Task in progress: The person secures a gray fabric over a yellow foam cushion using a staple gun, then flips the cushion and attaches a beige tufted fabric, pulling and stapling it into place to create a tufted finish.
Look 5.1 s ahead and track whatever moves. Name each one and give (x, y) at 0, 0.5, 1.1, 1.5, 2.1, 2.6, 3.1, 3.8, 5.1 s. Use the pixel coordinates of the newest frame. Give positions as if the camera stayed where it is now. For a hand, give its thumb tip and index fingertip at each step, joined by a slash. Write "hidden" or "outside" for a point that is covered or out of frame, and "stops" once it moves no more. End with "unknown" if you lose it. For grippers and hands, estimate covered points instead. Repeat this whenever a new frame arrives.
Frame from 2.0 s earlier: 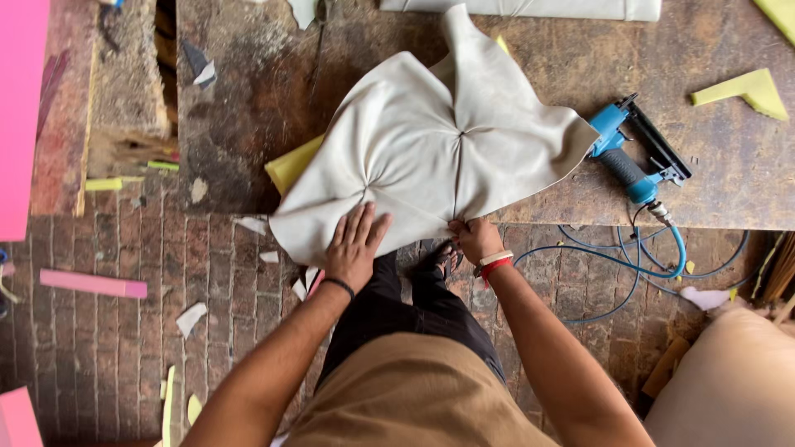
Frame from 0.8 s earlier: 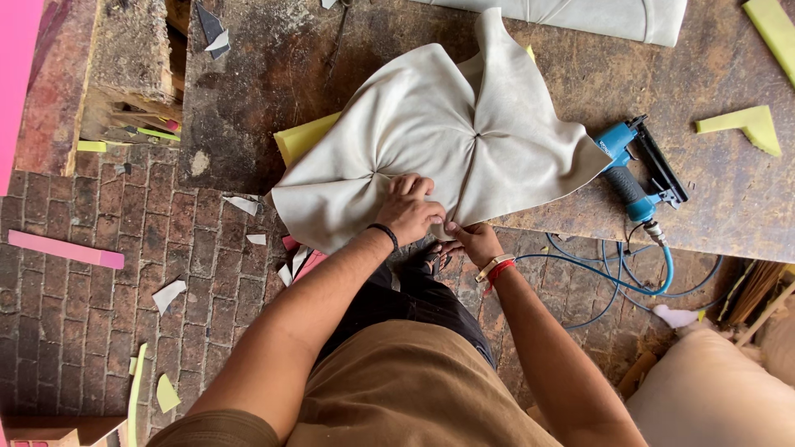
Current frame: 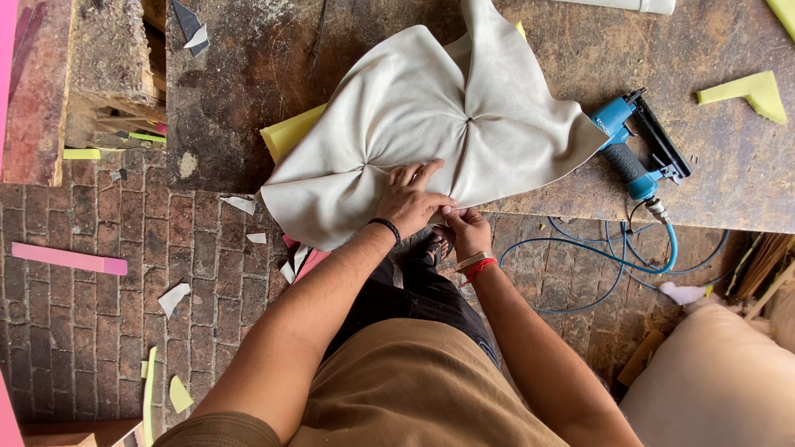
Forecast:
tufted fabric-covered foam cushion panel: (420, 142) (420, 139) (434, 134) (431, 85) (427, 80) (439, 82) (445, 81) (440, 80) (370, 150)
blue pneumatic staple gun: (635, 144) (635, 144) (635, 144) (635, 144) (635, 144) (629, 141) (485, 121) (457, 131) (648, 161)
left hand: (438, 208)/(449, 205) (426, 219)/(438, 188) (373, 212)/(373, 145) (420, 99)/(436, 36) (432, 78)/(444, 11) (431, 77)/(443, 7) (421, 80)/(444, 4) (403, 86)/outside (336, 208)/(362, 159)
right hand: (449, 207)/(451, 212) (442, 207)/(440, 214) (466, 201)/(461, 208) (438, 80)/(424, 84) (421, 96)/(411, 96) (580, 167)/(640, 129) (465, 157)/(474, 132) (443, 165)/(452, 158) (484, 163)/(515, 136)

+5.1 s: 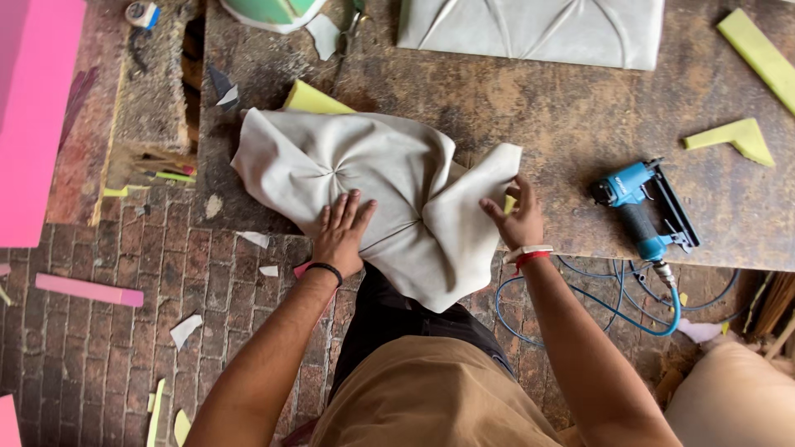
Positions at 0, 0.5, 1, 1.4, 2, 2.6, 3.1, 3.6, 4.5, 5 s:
tufted fabric-covered foam cushion panel: (379, 192) (390, 194) (386, 187) (411, 188) (393, 190) (394, 187) (348, 187) (346, 186) (366, 207) (364, 212)
left hand: (347, 245)/(372, 200) (364, 244)/(372, 199) (422, 274)/(418, 275) (352, 257)/(349, 249) (316, 254)/(307, 257) (329, 262)/(331, 265) (299, 230)/(273, 211) (331, 291)/(324, 266) (371, 178)/(376, 173) (379, 179)/(386, 169)
right hand: (486, 204)/(515, 179) (527, 240)/(550, 224) (432, 176)/(461, 135) (455, 251)/(473, 237) (397, 203)/(403, 150) (426, 179)/(469, 137) (396, 216)/(405, 209) (398, 214)/(406, 203) (416, 213)/(417, 207) (383, 196)/(382, 195)

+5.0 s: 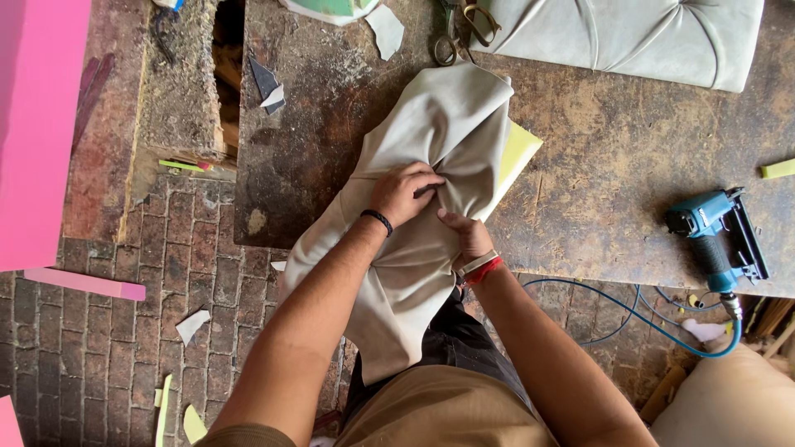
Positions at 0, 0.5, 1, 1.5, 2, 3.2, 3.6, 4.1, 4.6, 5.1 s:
tufted fabric-covered foam cushion panel: (416, 226) (411, 228) (406, 211) (413, 214) (429, 215) (434, 215) (437, 205) (440, 204) (445, 206) (446, 201)
left hand: (432, 191)/(441, 180) (432, 195)/(435, 190) (402, 265)/(401, 251) (405, 256)/(409, 253) (420, 246)/(426, 242) (490, 254)/(493, 249) (435, 262)/(430, 252) (441, 234)/(436, 235) (455, 247)/(456, 241) (422, 246)/(420, 243)
right hand: (440, 212)/(434, 208) (456, 237)/(461, 228) (463, 241)/(466, 234) (469, 253)/(476, 241) (482, 260)/(489, 254) (500, 266)/(508, 255) (497, 251)/(501, 240) (499, 248)/(500, 234) (498, 250)/(500, 237) (482, 259)/(487, 263)

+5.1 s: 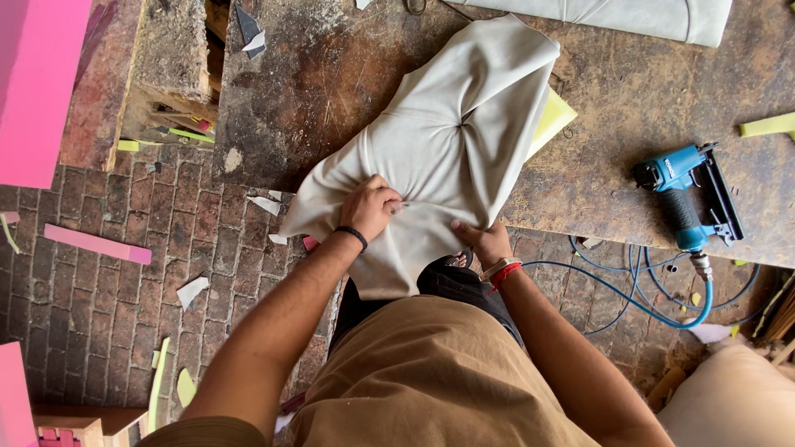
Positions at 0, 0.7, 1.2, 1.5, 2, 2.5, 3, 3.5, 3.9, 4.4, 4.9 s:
tufted fabric-covered foam cushion panel: (425, 163) (428, 159) (427, 161) (456, 163) (459, 170) (458, 169) (461, 167) (457, 173) (455, 175) (457, 170) (457, 165)
left hand: (399, 205)/(397, 203) (395, 204)/(393, 198) (404, 197)/(399, 186) (449, 203)/(454, 188) (492, 210)/(515, 195) (477, 216)/(490, 206) (489, 193)/(506, 164) (502, 162)/(516, 154) (498, 190)/(511, 185) (482, 231)/(506, 207) (493, 218)/(501, 209)
right hand: (459, 222)/(465, 228) (452, 206)/(445, 206) (476, 220)/(476, 226) (490, 229)/(490, 233) (506, 236)/(513, 222) (595, 117)/(615, 109) (582, 194)/(593, 204) (512, 228)/(511, 225) (506, 226)/(506, 222) (500, 227)/(506, 222) (509, 224)/(512, 231)

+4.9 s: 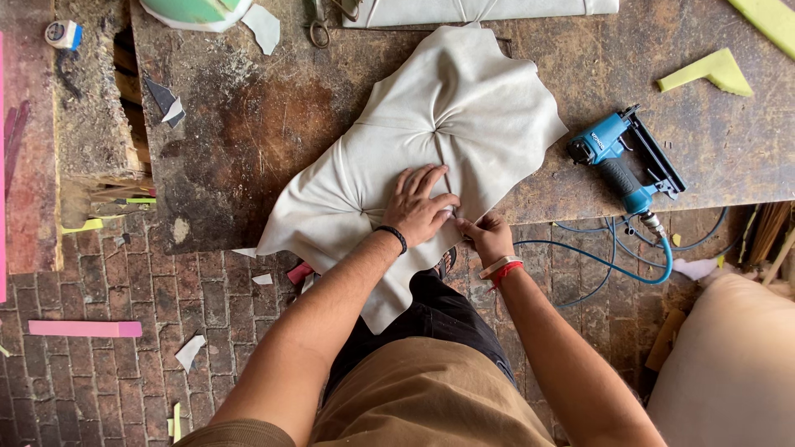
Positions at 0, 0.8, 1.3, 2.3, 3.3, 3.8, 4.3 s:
tufted fabric-covered foam cushion panel: (401, 171) (397, 164) (411, 158) (397, 126) (401, 126) (395, 125) (404, 133)
blue pneumatic staple gun: (625, 159) (625, 159) (625, 159) (625, 159) (536, 153) (454, 140) (472, 150)
left hand: (448, 215)/(453, 204) (399, 262)/(403, 220) (383, 270)/(383, 214) (395, 113)/(382, 63) (387, 130)/(380, 58) (378, 128)/(375, 54) (380, 142)/(378, 69)
right hand: (465, 216)/(470, 222) (450, 211)/(479, 215) (465, 199)/(465, 203) (395, 130)/(391, 128) (517, 173)/(519, 148) (439, 168)/(440, 151) (463, 173)/(474, 163)

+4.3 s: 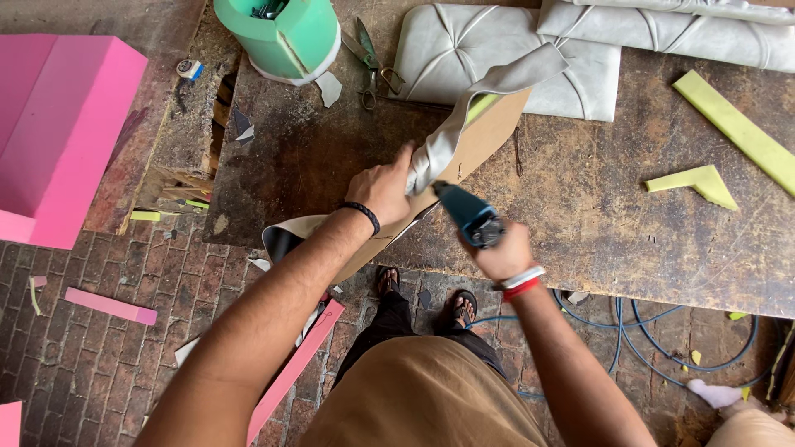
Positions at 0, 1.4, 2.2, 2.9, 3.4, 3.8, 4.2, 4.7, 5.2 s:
tufted fabric-covered foam cushion panel: (420, 192) (347, 215) (344, 211) (350, 209) (353, 206) (353, 205) (357, 204) (354, 200) (363, 196)
blue pneumatic staple gun: (471, 216) (595, 229) stops
left hand: (399, 195)/(409, 141) (332, 243)/(292, 237) (371, 236)/(366, 233) (365, 233)/(361, 233) (383, 246)/(373, 239) (379, 240)/(377, 241) (378, 241)/(376, 240) (332, 262)/(304, 257) (320, 251)/(321, 267)
right hand: (465, 236)/(477, 230) (401, 232)/(424, 205) (396, 234)/(401, 244) (398, 245)/(405, 240) (408, 236)/(408, 224) (406, 232)/(398, 224) (405, 222)/(408, 219) (411, 241)/(423, 239) (425, 249)/(433, 243)

